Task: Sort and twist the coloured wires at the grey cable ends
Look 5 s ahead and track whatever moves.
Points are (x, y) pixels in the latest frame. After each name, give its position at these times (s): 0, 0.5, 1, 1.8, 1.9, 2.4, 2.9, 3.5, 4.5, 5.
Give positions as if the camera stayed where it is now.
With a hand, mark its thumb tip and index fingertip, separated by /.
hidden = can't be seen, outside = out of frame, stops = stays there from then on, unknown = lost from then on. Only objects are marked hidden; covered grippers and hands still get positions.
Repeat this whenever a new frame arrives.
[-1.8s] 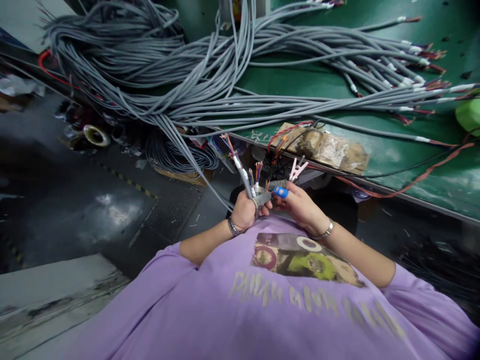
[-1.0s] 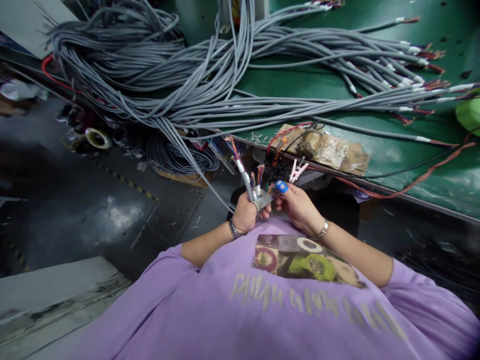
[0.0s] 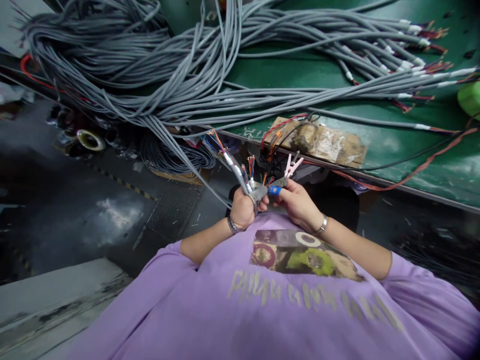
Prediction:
bunch of grey cables with coloured wire ends: (244, 185) (244, 186) (242, 184) (256, 176) (257, 176) (258, 177) (254, 180) (261, 175) (256, 177) (257, 175)
left hand: (267, 187)/(264, 194) (266, 187)/(262, 194) (264, 186)/(260, 192) (282, 188)/(274, 191) (283, 188)/(275, 191) (284, 190)/(276, 193) (280, 193)/(271, 194) (279, 191)/(276, 195) (282, 191)/(273, 192) (283, 186)/(274, 187)
right hand: (269, 189)/(274, 190) (267, 186)/(270, 187) (272, 194)/(281, 197) (302, 149)/(286, 165) (300, 148)/(287, 163) (301, 149)/(287, 162) (310, 146)/(286, 164) (301, 148)/(283, 164) (297, 154)/(288, 166) (299, 149)/(286, 163)

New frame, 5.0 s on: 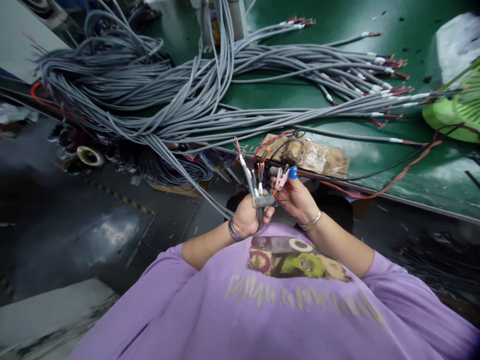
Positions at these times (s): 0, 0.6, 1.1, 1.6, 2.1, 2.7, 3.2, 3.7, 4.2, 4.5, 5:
bunch of grey cables with coloured wire ends: (251, 187) (253, 187) (252, 187) (248, 191) (249, 189) (251, 188) (244, 194) (246, 193) (253, 194) (243, 192) (251, 187)
left hand: (275, 197)/(267, 198) (275, 197)/(269, 199) (276, 200)/(269, 203) (274, 197)/(267, 201) (274, 195)/(268, 199) (276, 198)/(268, 200) (269, 200)/(263, 204) (272, 199)/(266, 204) (278, 210)/(272, 217) (270, 201)/(265, 205) (278, 198)/(272, 202)
right hand: (288, 162)/(277, 175) (288, 163)/(279, 175) (297, 162)/(279, 177) (290, 167)/(281, 181) (291, 162)/(276, 175) (289, 162)/(278, 175) (301, 166)/(277, 185) (276, 204)/(272, 200) (269, 202)/(272, 205) (295, 179)/(281, 190) (291, 161)/(279, 177)

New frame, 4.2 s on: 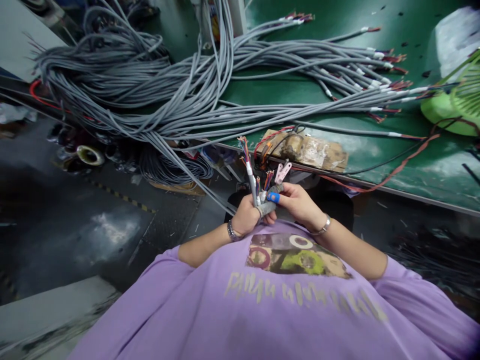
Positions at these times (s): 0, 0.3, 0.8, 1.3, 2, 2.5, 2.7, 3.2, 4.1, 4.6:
bunch of grey cables with coloured wire ends: (253, 188) (243, 187) (252, 181) (254, 182) (249, 184) (253, 182) (253, 182) (245, 186) (249, 182) (248, 188)
left hand: (278, 203)/(272, 211) (270, 195)/(265, 199) (278, 192)/(273, 196) (279, 193)/(273, 196) (278, 192)/(271, 196) (280, 192)/(272, 195) (280, 192)/(271, 196) (272, 192)/(266, 196) (276, 189)/(269, 194) (275, 196)/(269, 202)
right hand: (269, 196)/(272, 199) (295, 172)/(281, 185) (291, 156)/(279, 172) (291, 155)/(278, 170) (287, 164)/(283, 176) (289, 158)/(277, 172) (294, 156)/(277, 172) (289, 158)/(278, 174) (288, 157)/(279, 168) (289, 178)/(278, 190)

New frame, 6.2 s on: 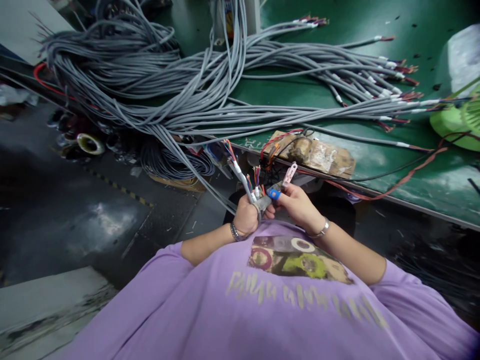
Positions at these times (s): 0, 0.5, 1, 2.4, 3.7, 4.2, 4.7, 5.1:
bunch of grey cables with coloured wire ends: (247, 188) (260, 192) (250, 187) (258, 179) (255, 182) (258, 182) (252, 189) (264, 190)
left hand: (273, 196)/(269, 202) (283, 207)/(275, 208) (278, 200)/(270, 205) (286, 192)/(280, 195) (285, 194)/(278, 199) (286, 194)/(278, 199) (278, 201)/(271, 207) (287, 205)/(278, 213)
right hand: (268, 192)/(273, 196) (272, 186)/(279, 192) (288, 192)/(281, 199) (303, 162)/(285, 178) (297, 166)/(291, 178) (302, 159)/(286, 172) (287, 191)/(281, 196) (280, 195)/(279, 197)

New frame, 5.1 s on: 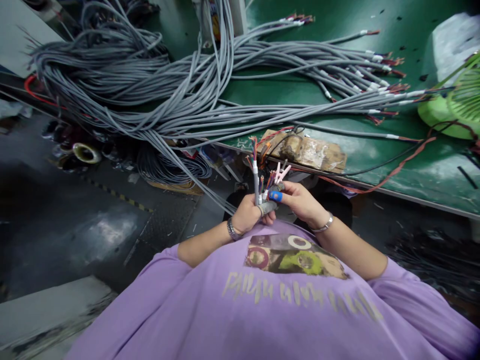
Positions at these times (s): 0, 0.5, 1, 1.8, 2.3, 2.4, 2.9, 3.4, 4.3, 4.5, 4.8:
bunch of grey cables with coloured wire ends: (257, 190) (251, 187) (242, 189) (239, 189) (239, 189) (237, 189) (240, 188) (245, 182) (252, 183) (250, 184) (246, 186)
left hand: (280, 203)/(273, 212) (275, 201)/(271, 207) (268, 196)/(265, 202) (266, 193)/(264, 200) (266, 192)/(263, 199) (263, 191)/(262, 197) (266, 191)/(264, 198) (274, 191)/(271, 197) (281, 191)/(277, 200) (280, 196)/(276, 203) (276, 193)/(272, 201)
right hand: (272, 194)/(272, 196) (268, 192)/(275, 195) (275, 187)/(277, 195) (273, 185)/(281, 192) (268, 193)/(275, 196) (272, 193)/(278, 195) (269, 192)/(275, 195) (294, 159)/(282, 175) (294, 154)/(278, 171) (297, 156)/(276, 173) (288, 161)/(278, 175)

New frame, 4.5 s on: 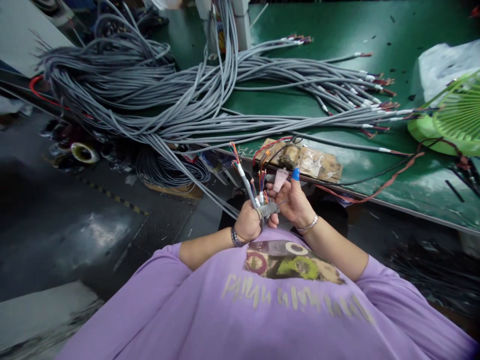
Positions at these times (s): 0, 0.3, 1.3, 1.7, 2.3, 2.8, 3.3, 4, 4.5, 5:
left hand: (279, 203)/(274, 210) (275, 200)/(271, 207) (268, 199)/(265, 205) (272, 194)/(269, 201) (275, 194)/(270, 201) (275, 197)/(269, 204) (266, 195)/(265, 207) (271, 203)/(268, 207) (271, 202)/(268, 201) (272, 206)/(270, 207)
right hand: (295, 165)/(275, 180) (287, 169)/(277, 182) (297, 168)/(276, 185) (286, 171)/(278, 184) unknown

